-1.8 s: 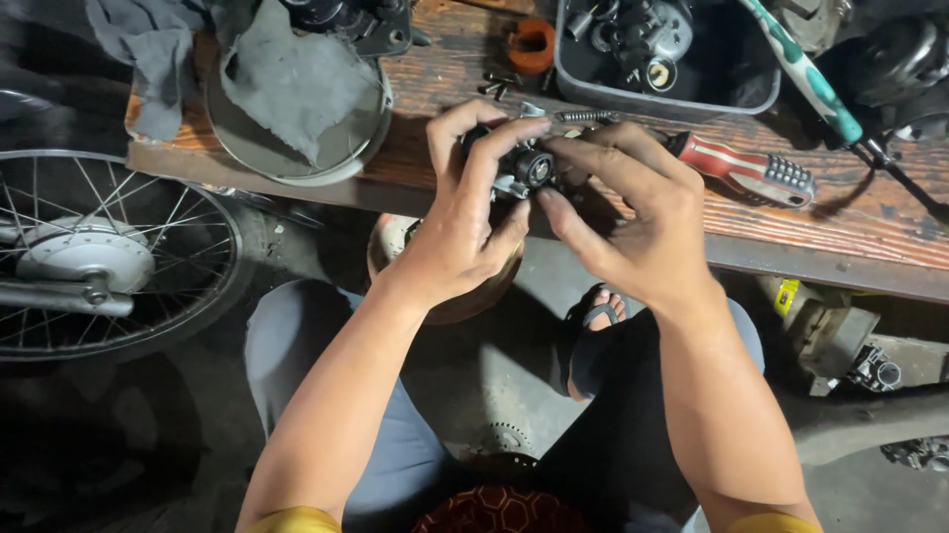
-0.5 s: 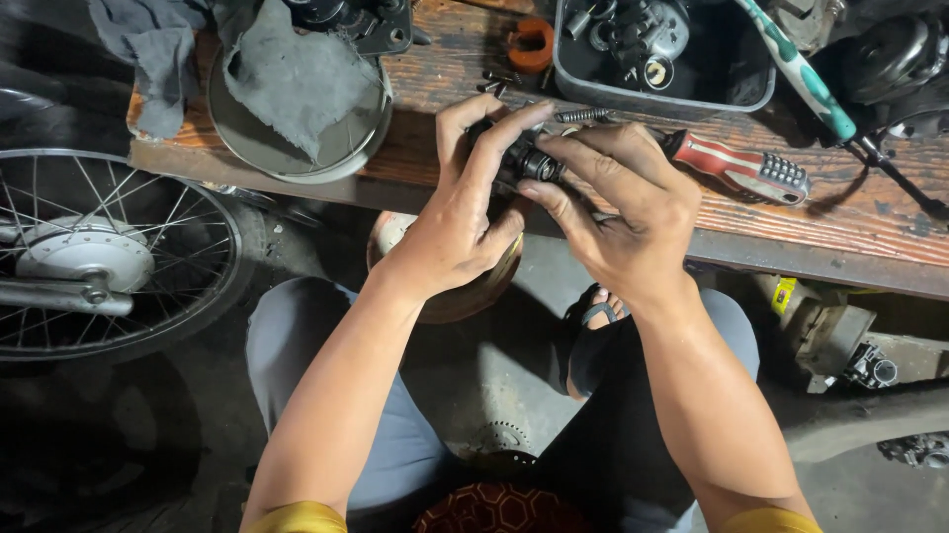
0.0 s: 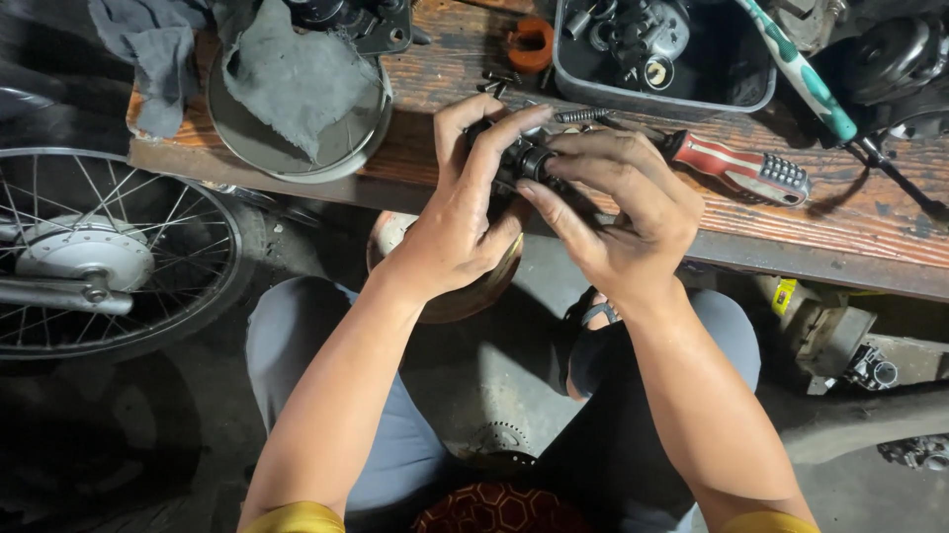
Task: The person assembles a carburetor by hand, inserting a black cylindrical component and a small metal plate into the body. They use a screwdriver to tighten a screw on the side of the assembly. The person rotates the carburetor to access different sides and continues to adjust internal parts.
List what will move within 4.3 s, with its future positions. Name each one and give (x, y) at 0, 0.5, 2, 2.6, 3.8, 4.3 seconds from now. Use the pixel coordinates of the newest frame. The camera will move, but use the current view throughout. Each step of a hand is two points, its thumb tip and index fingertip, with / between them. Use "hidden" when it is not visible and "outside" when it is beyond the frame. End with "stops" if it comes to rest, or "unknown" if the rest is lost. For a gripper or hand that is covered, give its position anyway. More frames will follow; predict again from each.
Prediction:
left hand: (509, 215)/(538, 116) (511, 213)/(539, 118) (478, 152)/(492, 140) (492, 145)/(497, 130) (490, 146)/(495, 132) (482, 157)/(487, 137)

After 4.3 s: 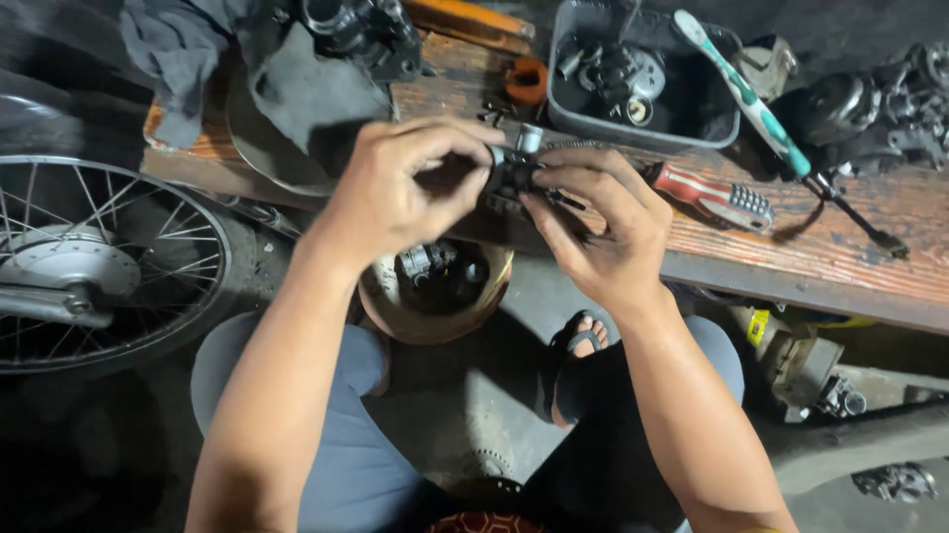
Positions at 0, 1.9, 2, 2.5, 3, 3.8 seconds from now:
metal T-handle socket wrench: hidden (639, 73) (658, 87) (697, 165) (692, 213) (635, 298)
left hand: (482, 180)/(488, 162) (487, 188)/(508, 149) (491, 190)/(509, 152) (515, 199)/(520, 159) stops
right hand: (529, 201)/(543, 177) outside (676, 33)/outside (722, 164)/(683, 161) (666, 205)/(664, 198) (592, 255)/(588, 258)

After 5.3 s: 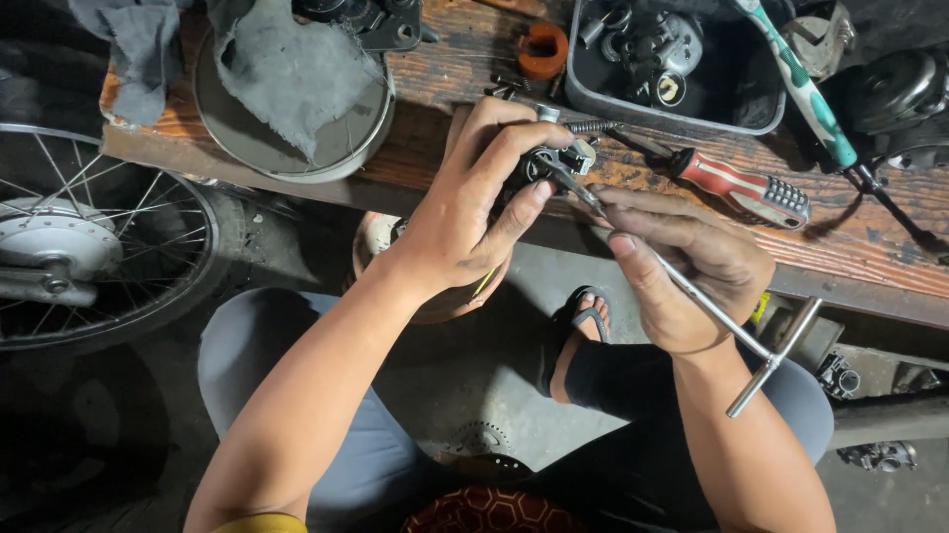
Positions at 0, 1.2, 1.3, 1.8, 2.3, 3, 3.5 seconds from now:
carburetor body with black lever: (546, 158) (543, 184) (542, 185) (544, 186) (547, 185) (573, 235) (564, 229)
metal T-handle socket wrench: (675, 277) (742, 195) (741, 195) (748, 189) (756, 191) (774, 186) (758, 177)
left hand: (549, 187)/(569, 138) (541, 215)/(568, 169) (542, 214)/(568, 169) (545, 220)/(570, 172) (567, 206)/(559, 172) (560, 281)/(564, 245) (527, 271)/(563, 243)
right hand: (614, 243)/(620, 224) (662, 225)/(672, 189) (662, 224)/(670, 191) (662, 221)/(672, 194) (660, 220)/(666, 190) (730, 159)/(737, 144) (707, 145)/(705, 132)

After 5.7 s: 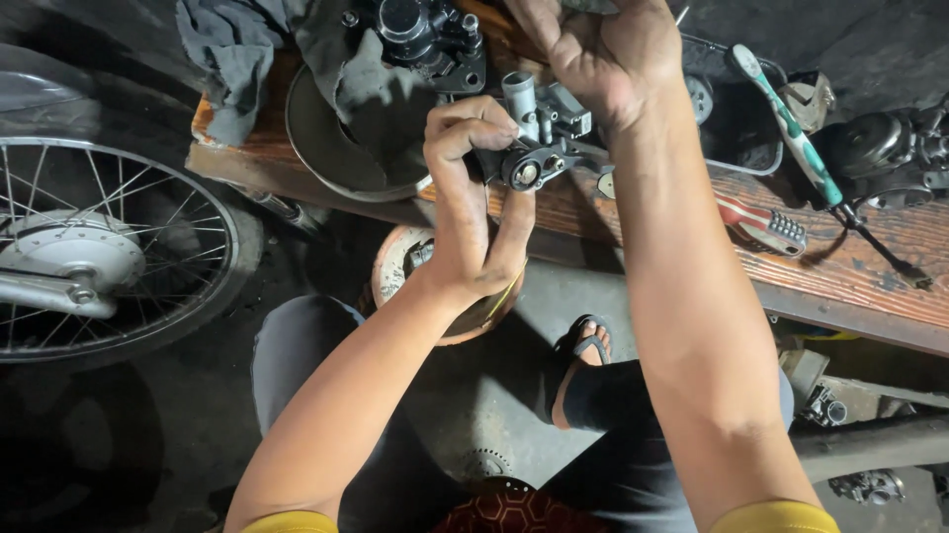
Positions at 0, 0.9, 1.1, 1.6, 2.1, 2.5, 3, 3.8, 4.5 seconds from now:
carburetor body with black lever: (534, 139) (590, 191) (591, 196) (588, 197) (565, 208) (568, 217) (566, 212) stops
metal T-handle socket wrench: (681, 15) (653, 63) stops
left hand: (524, 186)/(498, 130) (602, 228)/(606, 192) (601, 234)/(607, 197) (625, 239)/(582, 182) (622, 233)/(593, 179) (628, 239)/(583, 205) (623, 235)/(589, 198) (623, 244)/(582, 205) (617, 239)/(575, 199)
right hand: outside (615, 221)/(620, 208) (613, 224)/(619, 211) (617, 220)/(639, 168) (615, 222)/(597, 173) (606, 215)/(587, 174) (614, 211)/(590, 180) (614, 214)/(600, 171) (609, 229)/(599, 194)

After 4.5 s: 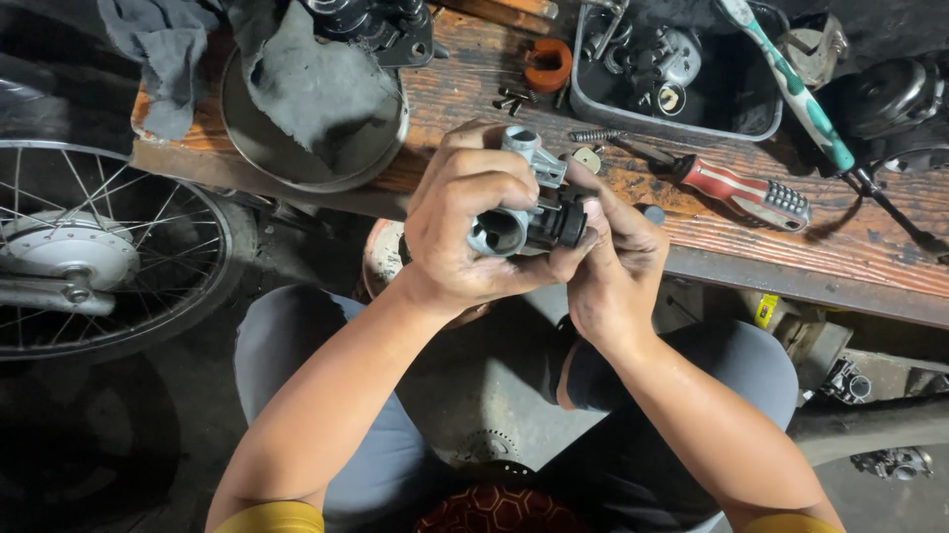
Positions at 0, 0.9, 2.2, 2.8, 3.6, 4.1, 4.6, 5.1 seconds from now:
carburetor body with black lever: (522, 198) (521, 199) (530, 197) (536, 193) (551, 200) stops
left hand: (583, 229)/(522, 188) (587, 237)/(522, 195) (574, 250)/(519, 174) (565, 237)/(517, 163) (581, 260)/(551, 175) (572, 252)/(559, 178) (577, 257)/(551, 172) (571, 254)/(563, 175)
right hand: (586, 213)/(576, 172) (583, 226)/(575, 186) (599, 227)/(608, 174) (588, 232)/(599, 205) (600, 239)/(628, 226) (601, 237)/(630, 220) (600, 232)/(620, 221) (602, 235)/(622, 221)

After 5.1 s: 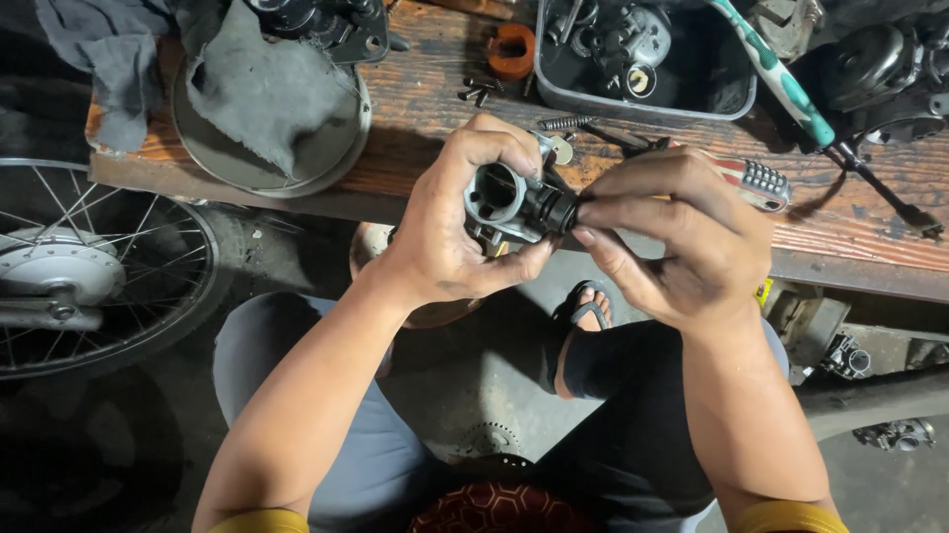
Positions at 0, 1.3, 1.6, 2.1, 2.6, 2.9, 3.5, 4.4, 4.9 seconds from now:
carburetor body with black lever: (516, 195) (491, 190) (486, 189) (489, 197) (495, 209) (494, 209) (493, 209) (480, 192) (476, 193)
left hand: (544, 248)/(525, 167) (538, 235)/(489, 168) (525, 233)/(487, 168) (526, 239)/(489, 175) (546, 259)/(496, 196) (543, 260)/(495, 198) (544, 255)/(496, 199) (497, 232)/(455, 169) (511, 232)/(451, 166)
right hand: (573, 226)/(591, 211) (545, 255)/(541, 211) (548, 255)/(548, 208) (551, 260)/(552, 211) (547, 252)/(546, 216) (551, 246)/(539, 222) (555, 231)/(541, 221) (540, 226)/(580, 216) (538, 237)/(596, 242)

